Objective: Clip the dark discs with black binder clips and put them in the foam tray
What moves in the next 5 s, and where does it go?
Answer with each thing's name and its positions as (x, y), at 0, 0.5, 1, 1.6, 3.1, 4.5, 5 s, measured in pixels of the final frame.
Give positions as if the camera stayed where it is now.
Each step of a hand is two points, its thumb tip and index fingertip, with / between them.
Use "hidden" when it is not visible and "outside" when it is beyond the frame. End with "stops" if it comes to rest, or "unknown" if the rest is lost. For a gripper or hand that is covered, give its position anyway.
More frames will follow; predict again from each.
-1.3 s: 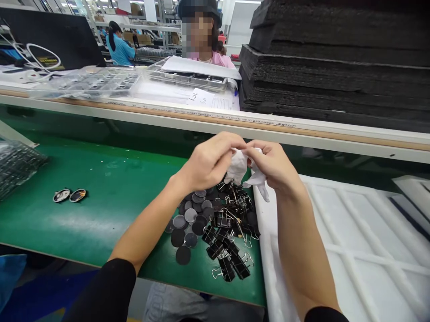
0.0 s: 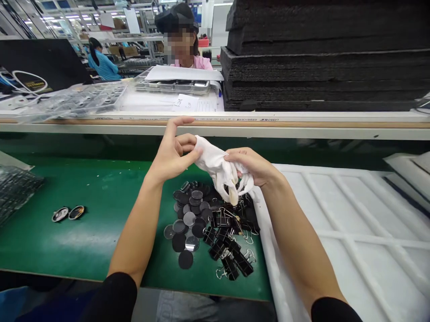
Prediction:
white glove with stained fingertips: (218, 167) (205, 165) (214, 170) (213, 184) (221, 179) (200, 151) (198, 156)
clean white glove: (246, 182) (252, 183) (241, 181) (235, 183) (241, 164) (216, 199) (210, 206)
left hand: (206, 150)/(194, 121) (195, 142)/(188, 123) (204, 150)/(206, 144) (221, 162)/(211, 163) (216, 152)/(212, 159) (213, 152)/(212, 149) unknown
right hand: (221, 160)/(227, 165) (227, 169)/(224, 170) (221, 148)/(219, 150) (213, 156)/(214, 152) (229, 147)/(226, 145) (200, 166)/(203, 177) (194, 171)/(201, 185)

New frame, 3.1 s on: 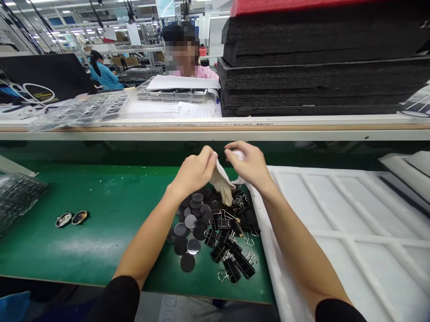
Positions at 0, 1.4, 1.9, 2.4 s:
white glove with stained fingertips: (221, 182) (201, 155) (198, 160) (196, 162)
clean white glove: (240, 167) (216, 201) (211, 208) (210, 214)
left hand: (216, 156)/(212, 163) (212, 156)/(212, 153) unknown
right hand: (228, 151)/(225, 150) (201, 170)/(204, 180) (194, 175)/(202, 187) (191, 182)/(199, 192)

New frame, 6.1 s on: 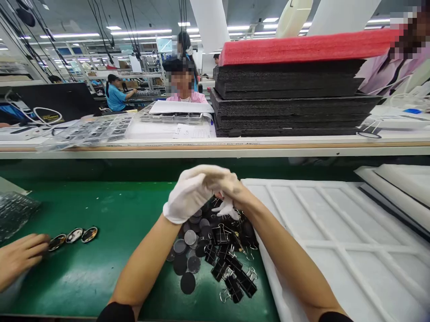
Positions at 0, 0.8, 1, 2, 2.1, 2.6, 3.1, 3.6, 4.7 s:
white glove with stained fingertips: (191, 191) (179, 181) (180, 186) (186, 184) (186, 182) (193, 184) (180, 177) (177, 177) (171, 176)
clean white glove: hidden (196, 262) (202, 270) (229, 170) (229, 173) (225, 182) (205, 184) (218, 185) (201, 175)
left hand: (205, 176)/(223, 176) (190, 156)/(196, 148) (202, 163)/(216, 157) (217, 173)/(208, 180) (214, 169)/(209, 176) (220, 168)/(219, 168) (204, 158)/(200, 164) (203, 160)/(202, 158) (197, 154)/(192, 162)

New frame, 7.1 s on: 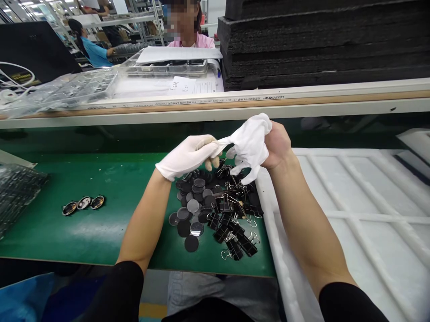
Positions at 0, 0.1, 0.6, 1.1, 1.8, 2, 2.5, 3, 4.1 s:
white glove with stained fingertips: (188, 156) (187, 154) (183, 152) (196, 156) (188, 165) (179, 153) hidden hidden (193, 146)
clean white glove: (249, 146) (247, 145) (220, 156) (221, 162) (223, 152) (207, 130) (208, 131) (217, 130) (243, 152)
left hand: (222, 144)/(218, 157) (218, 141)/(215, 153) (215, 140)/(208, 147) (222, 133)/(232, 131) (216, 153)/(216, 157) (213, 134)/(215, 132) unknown

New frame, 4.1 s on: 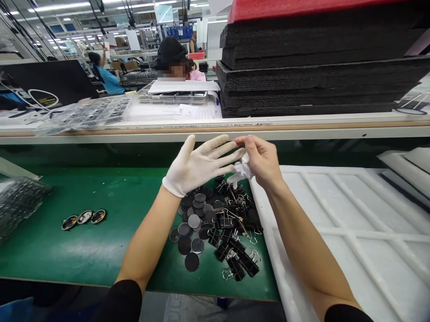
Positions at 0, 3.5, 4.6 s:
white glove with stained fingertips: (198, 164) (290, 217) (290, 217)
clean white glove: (241, 170) (381, 241) outside
left hand: (195, 127)/(230, 139) (289, 255)/(289, 245) outside
right hand: (243, 136)/(234, 147) outside/(373, 190) outside

